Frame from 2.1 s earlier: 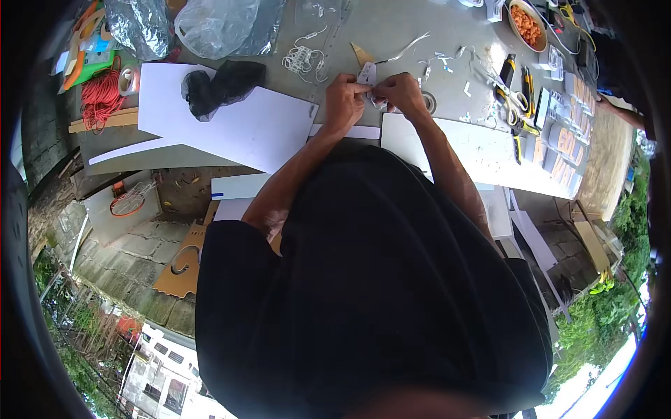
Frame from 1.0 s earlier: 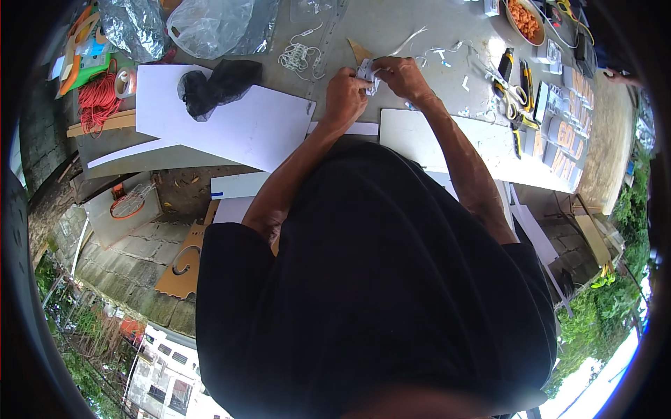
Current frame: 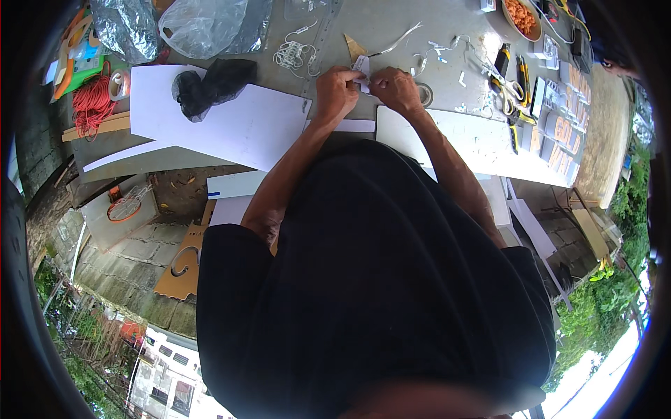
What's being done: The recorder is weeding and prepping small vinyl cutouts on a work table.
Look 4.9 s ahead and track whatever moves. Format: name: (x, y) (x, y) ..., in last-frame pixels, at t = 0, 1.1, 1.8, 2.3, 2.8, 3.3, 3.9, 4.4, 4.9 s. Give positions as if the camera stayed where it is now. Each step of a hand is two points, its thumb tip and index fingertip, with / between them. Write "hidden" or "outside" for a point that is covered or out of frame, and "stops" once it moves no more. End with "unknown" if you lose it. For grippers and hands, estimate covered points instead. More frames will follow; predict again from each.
short string of white LED modules: (368, 86) (363, 88) (368, 90) (368, 90) (369, 90) (369, 93) (369, 93) (376, 101) (382, 98)
left hand: (353, 80)/(364, 73) (354, 90)/(355, 77) (352, 82)/(353, 65) (355, 80)/(358, 65) (354, 78)/(357, 73) (353, 80)/(353, 73) (351, 76)/(361, 73) (356, 82)/(369, 82) (355, 79)/(368, 76)
right hand: (370, 85)/(373, 84) (371, 86)/(380, 96) (371, 81)/(370, 80) (370, 82)/(371, 77) (372, 82)/(374, 78) (370, 81)/(373, 79) (372, 80)/(374, 79) (379, 85)/(376, 84) (375, 91)/(381, 85)

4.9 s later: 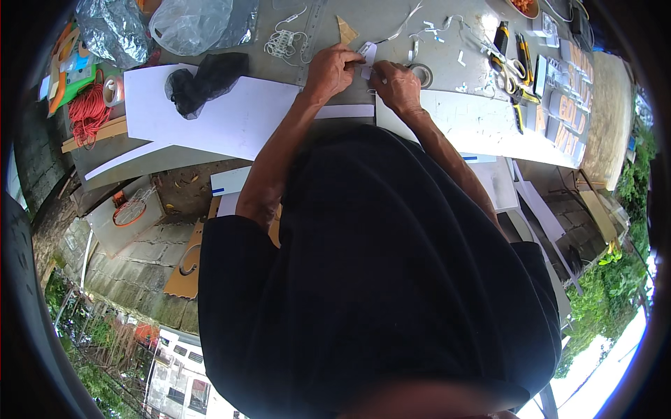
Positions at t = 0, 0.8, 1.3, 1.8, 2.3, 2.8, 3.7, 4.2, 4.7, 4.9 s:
left hand: (351, 64)/(364, 60) (353, 68)/(361, 65) (353, 67)/(361, 63) (354, 69)/(364, 65) (354, 69)/(364, 63) (363, 69)/(365, 64) stops

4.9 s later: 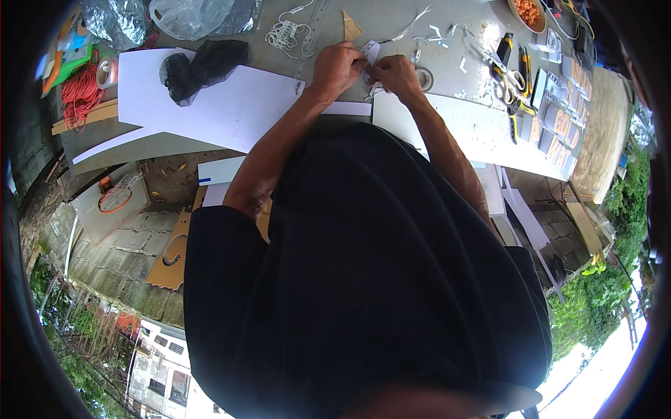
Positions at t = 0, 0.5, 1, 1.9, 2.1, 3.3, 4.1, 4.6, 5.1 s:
white letter A cutout with wire lead: (370, 53) (370, 55) (371, 56) (368, 56) (367, 56) (366, 58) (375, 69) (380, 69) (381, 66)
short string of white LED modules: (373, 85) (379, 86) (379, 64) (382, 61) (381, 61) (367, 77) hidden hidden (374, 94)
left hand: (366, 64)/(365, 61) (369, 65)/(365, 59) (368, 64)/(367, 59) (370, 66)/(367, 61) (368, 65)/(366, 61) (356, 76)/(353, 70) (368, 82)/(371, 85) (375, 89)/(374, 85) (375, 88)/(374, 72)
right hand: (367, 69)/(373, 76) (384, 86)/(382, 83) (380, 50)/(380, 47) (377, 50)/(375, 44) (376, 49)/(375, 43) (373, 76)/(373, 70) (380, 92)/(377, 84) (375, 116)/(369, 104) (377, 81)/(380, 80)

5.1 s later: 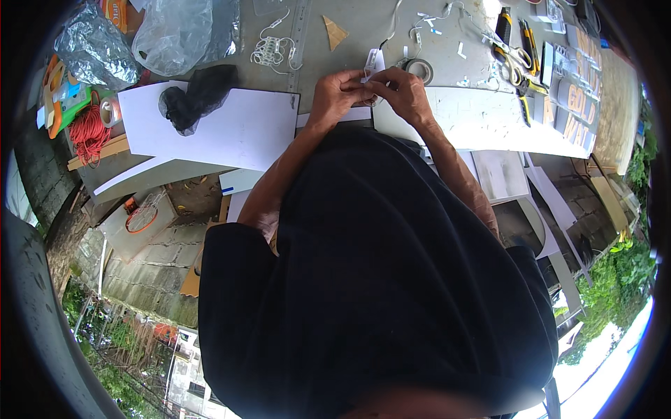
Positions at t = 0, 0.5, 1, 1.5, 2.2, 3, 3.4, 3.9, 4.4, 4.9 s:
white letter A cutout with wire lead: (374, 65) (372, 66) (367, 63) (367, 63) (366, 62) (357, 59) (353, 58) (358, 58) (364, 57) (366, 59)
short string of white LED modules: (372, 94) (370, 95) (362, 90) (364, 92) (362, 92) (385, 76) (367, 82) (372, 75) (379, 73) (378, 69)
left hand: (371, 89)/(369, 72) (368, 94)/(369, 77) (365, 88)/(362, 71) (365, 89)/(364, 72) (363, 88)/(360, 70) (356, 75)/(353, 65) (356, 73)/(350, 67) (334, 74)/(333, 51) (351, 66)/(358, 52) (348, 64)/(356, 54)
right hand: (372, 82)/(376, 79) (370, 82)/(370, 79) (368, 84)/(369, 80) (367, 82)/(369, 78) (365, 82)/(369, 77) (440, 41)/(437, 28) (356, 86)/(364, 76) (371, 74)/(374, 72) (375, 74)/(379, 71) (377, 74)/(378, 70)

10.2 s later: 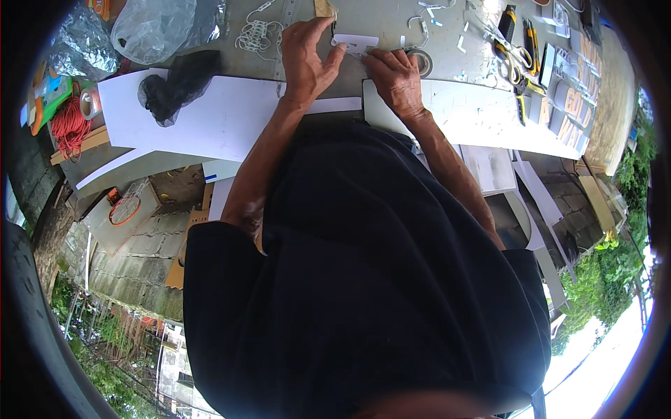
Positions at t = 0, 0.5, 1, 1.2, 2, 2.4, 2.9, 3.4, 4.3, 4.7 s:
short string of white LED modules: hidden hidden (393, 61) (390, 65) (388, 55) (385, 46) (391, 57) stops
left hand: (343, 45)/(336, 22) (357, 49)/(344, 18) (356, 46)/(355, 18) (358, 47)/(361, 21) (360, 52)/(362, 44) (364, 57)/(364, 42) (363, 53)/(365, 47) (361, 50)/(367, 48) (361, 51)/(366, 46) (363, 52)/(360, 38)
right hand: (373, 70)/(366, 59) (373, 70)/(363, 57) (386, 67)/(384, 49) (380, 68)/(377, 58) (381, 54)/(376, 49) (374, 48)/(374, 45) (375, 55)/(376, 51) (380, 63)/(381, 56) (375, 60)/(379, 52) (382, 53)/(385, 45)

